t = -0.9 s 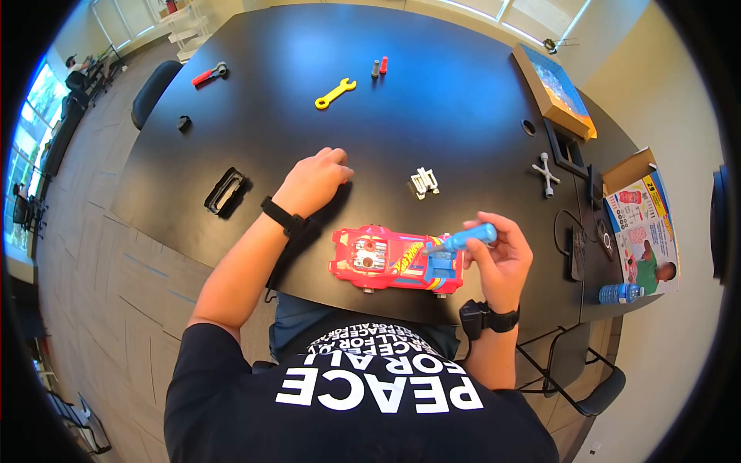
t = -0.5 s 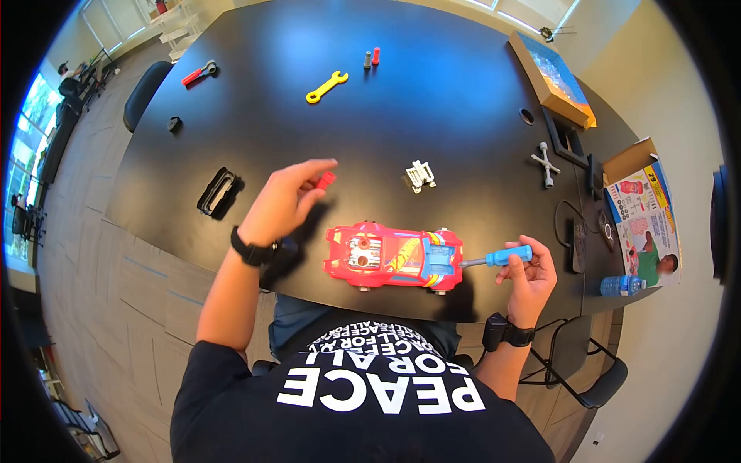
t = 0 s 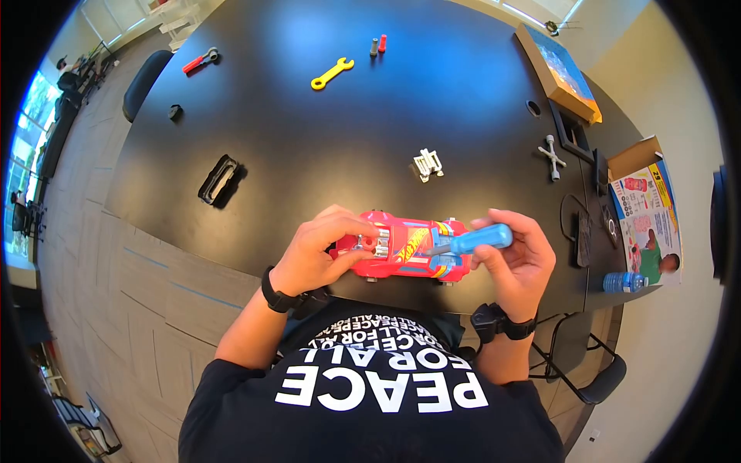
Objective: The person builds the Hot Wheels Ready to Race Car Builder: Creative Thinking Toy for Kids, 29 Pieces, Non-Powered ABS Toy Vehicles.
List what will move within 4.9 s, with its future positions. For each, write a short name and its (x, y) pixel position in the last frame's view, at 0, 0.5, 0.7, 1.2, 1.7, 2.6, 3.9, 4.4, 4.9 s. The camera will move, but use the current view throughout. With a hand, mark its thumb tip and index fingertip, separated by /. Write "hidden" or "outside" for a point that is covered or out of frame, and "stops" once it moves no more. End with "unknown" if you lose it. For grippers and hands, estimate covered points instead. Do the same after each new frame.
blue toy screwdriver: (470, 241) (394, 231) (387, 243) (378, 247) (360, 250) (382, 249) (442, 158) (468, 243) (449, 243)
silver toy engine piece: (427, 164) (427, 164) (427, 164) (427, 164) (427, 164) (427, 164) (427, 162) (449, 246) (439, 243)
left hand: (368, 248)/(374, 231) (373, 259)/(373, 233) (376, 258)/(376, 237) (377, 257)/(382, 226) (372, 263)/(382, 224) (376, 258)/(386, 221) (373, 265)/(364, 245) (385, 278)/(379, 227) (381, 263)/(383, 215)
right hand: (477, 243)/(493, 207) (380, 240)/(390, 211) (371, 255)/(385, 221) (363, 267)/(370, 224) (365, 252)/(358, 216) (365, 261)/(366, 217) (430, 163)/(439, 159) (455, 249)/(459, 239) (444, 247)/(447, 234)

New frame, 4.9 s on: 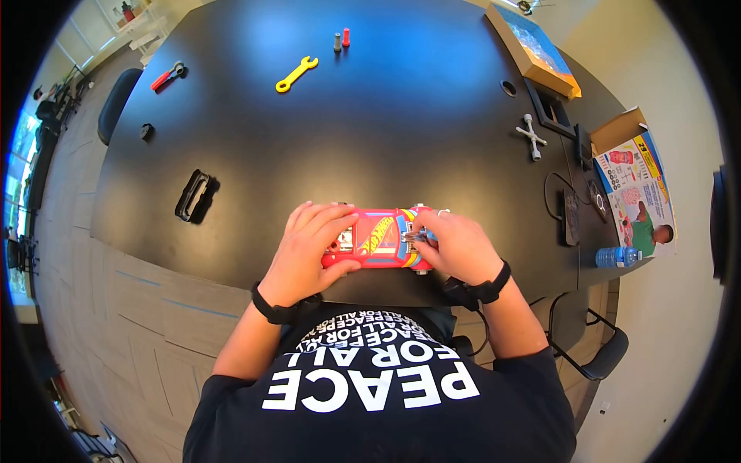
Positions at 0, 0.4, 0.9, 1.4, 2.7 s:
red toy car: (376, 238) (351, 188) (347, 180) stops
blue toy screwdriver: (427, 236) (481, 193) (447, 195) (443, 193) (458, 283)
silver toy engine piece: (416, 237) (388, 180) stops
black plastic tray-shaped car part: (196, 196) (196, 196) (196, 196) (194, 193) (398, 185)
left hand: (357, 264)/(354, 215) (326, 205)/(330, 163) (279, 190)/(260, 147) (194, 208)/(179, 181) (319, 259)/(238, 58)
right hand: (422, 241)/(424, 227) (480, 182)/(481, 175) (448, 202)/(461, 193) (442, 201)/(455, 194) (467, 281)/(551, 63)

